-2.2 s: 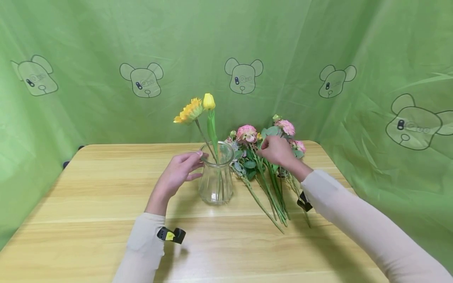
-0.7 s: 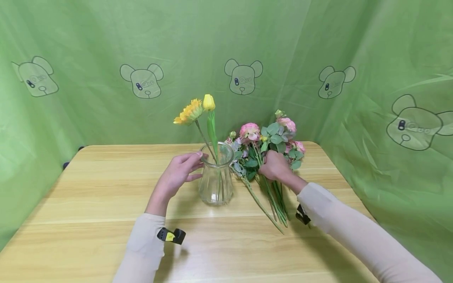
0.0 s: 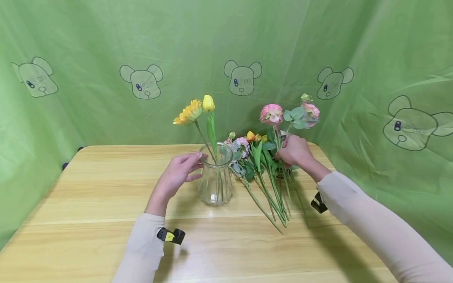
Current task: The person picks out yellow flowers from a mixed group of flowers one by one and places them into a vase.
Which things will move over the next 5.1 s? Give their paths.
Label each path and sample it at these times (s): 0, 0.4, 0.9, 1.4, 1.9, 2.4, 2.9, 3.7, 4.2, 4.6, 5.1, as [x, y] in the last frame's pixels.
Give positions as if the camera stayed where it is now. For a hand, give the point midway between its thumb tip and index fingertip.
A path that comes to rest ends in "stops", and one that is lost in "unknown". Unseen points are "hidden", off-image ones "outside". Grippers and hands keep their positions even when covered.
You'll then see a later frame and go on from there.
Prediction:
pink flower sprig with leaves: [292, 122] [297, 132] [295, 138] [295, 139] [297, 143] stops
orange-yellow tulip: [257, 160] [257, 160] [257, 160] [257, 160] [257, 160] [257, 160] [257, 160] [257, 158] [256, 152] [256, 144] [256, 134]
right hand: [291, 156] [301, 164] [299, 169] [297, 166] [288, 163] [274, 169] [271, 172] [273, 171] [270, 164] [267, 155] [266, 145]

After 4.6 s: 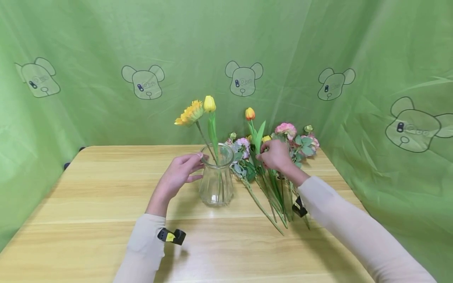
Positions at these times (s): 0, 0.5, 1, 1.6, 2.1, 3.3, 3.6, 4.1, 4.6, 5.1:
orange-yellow tulip: [257, 145] [257, 135] [257, 126] [262, 116] [273, 97] [249, 109] [236, 120] [225, 129] [221, 131] [219, 135]
right hand: [268, 156] [267, 146] [266, 137] [267, 126] [276, 107] [254, 125] [245, 136] [237, 147] stops

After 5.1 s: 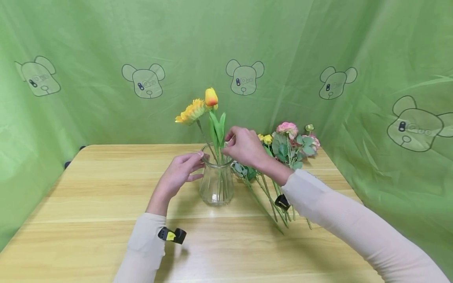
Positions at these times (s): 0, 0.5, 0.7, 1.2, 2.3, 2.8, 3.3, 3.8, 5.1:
yellow tulip: [269, 146] [269, 146] [269, 146] [269, 146] [269, 146] [270, 158] [270, 159] [270, 155] [259, 132]
right hand: [235, 147] [240, 142] [247, 138] [268, 139] [282, 169] [283, 171] [284, 171] [286, 168] [268, 138]

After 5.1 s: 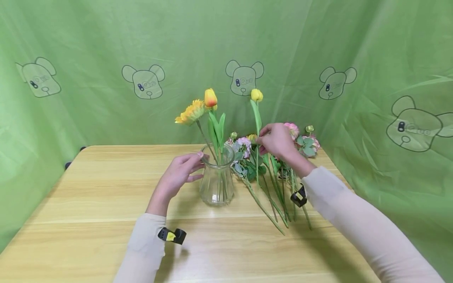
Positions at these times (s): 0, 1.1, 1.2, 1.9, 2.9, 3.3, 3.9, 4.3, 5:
yellow tulip: [258, 132] [257, 93] [255, 94] [238, 120] [230, 132] [230, 134] [226, 134] stops
right hand: [267, 139] [263, 103] [262, 104] [246, 131] [240, 147] [239, 150] [239, 147] [244, 140] [270, 144]

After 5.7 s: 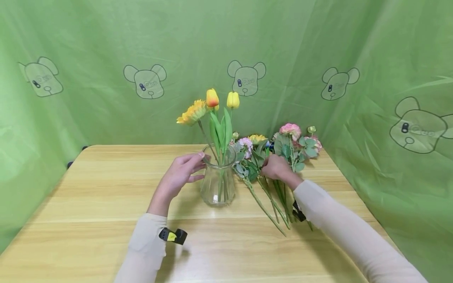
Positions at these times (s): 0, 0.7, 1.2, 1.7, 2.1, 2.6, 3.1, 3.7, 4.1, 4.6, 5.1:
yellow sunflower with leaves: [258, 145] [258, 145] [259, 143] [259, 142] [261, 133] [261, 111] [270, 80] [276, 61] [250, 75] [230, 95] [229, 106]
right hand: [276, 171] [277, 172] [279, 169] [278, 167] [275, 155] [272, 136] [272, 111] [271, 92] [251, 113] [238, 130] [236, 142]

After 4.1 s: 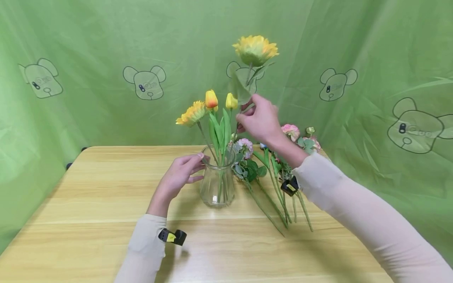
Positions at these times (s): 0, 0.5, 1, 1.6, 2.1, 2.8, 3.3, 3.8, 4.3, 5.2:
orange-yellow tulip: [220, 137] [220, 137] [220, 137] [220, 137] [220, 137] [220, 137] [220, 137] [220, 137] [220, 137] [216, 129]
yellow sunflower with leaves: [248, 76] [229, 96] [228, 107] [227, 117] [227, 117] [227, 117] [227, 117] [227, 117] [227, 117] [227, 111]
clear glass vase: [217, 178] [217, 178] [217, 178] [217, 178] [217, 178] [217, 178] [217, 178] [217, 178] [217, 177] [217, 168]
left hand: [217, 157] [217, 156] [217, 156] [217, 156] [217, 156] [217, 156] [213, 160] [214, 174] [215, 176] [216, 166]
right hand: [250, 114] [237, 131] [235, 143] [236, 147] [239, 146] [245, 146] [248, 159] [243, 177] [241, 179] [241, 169]

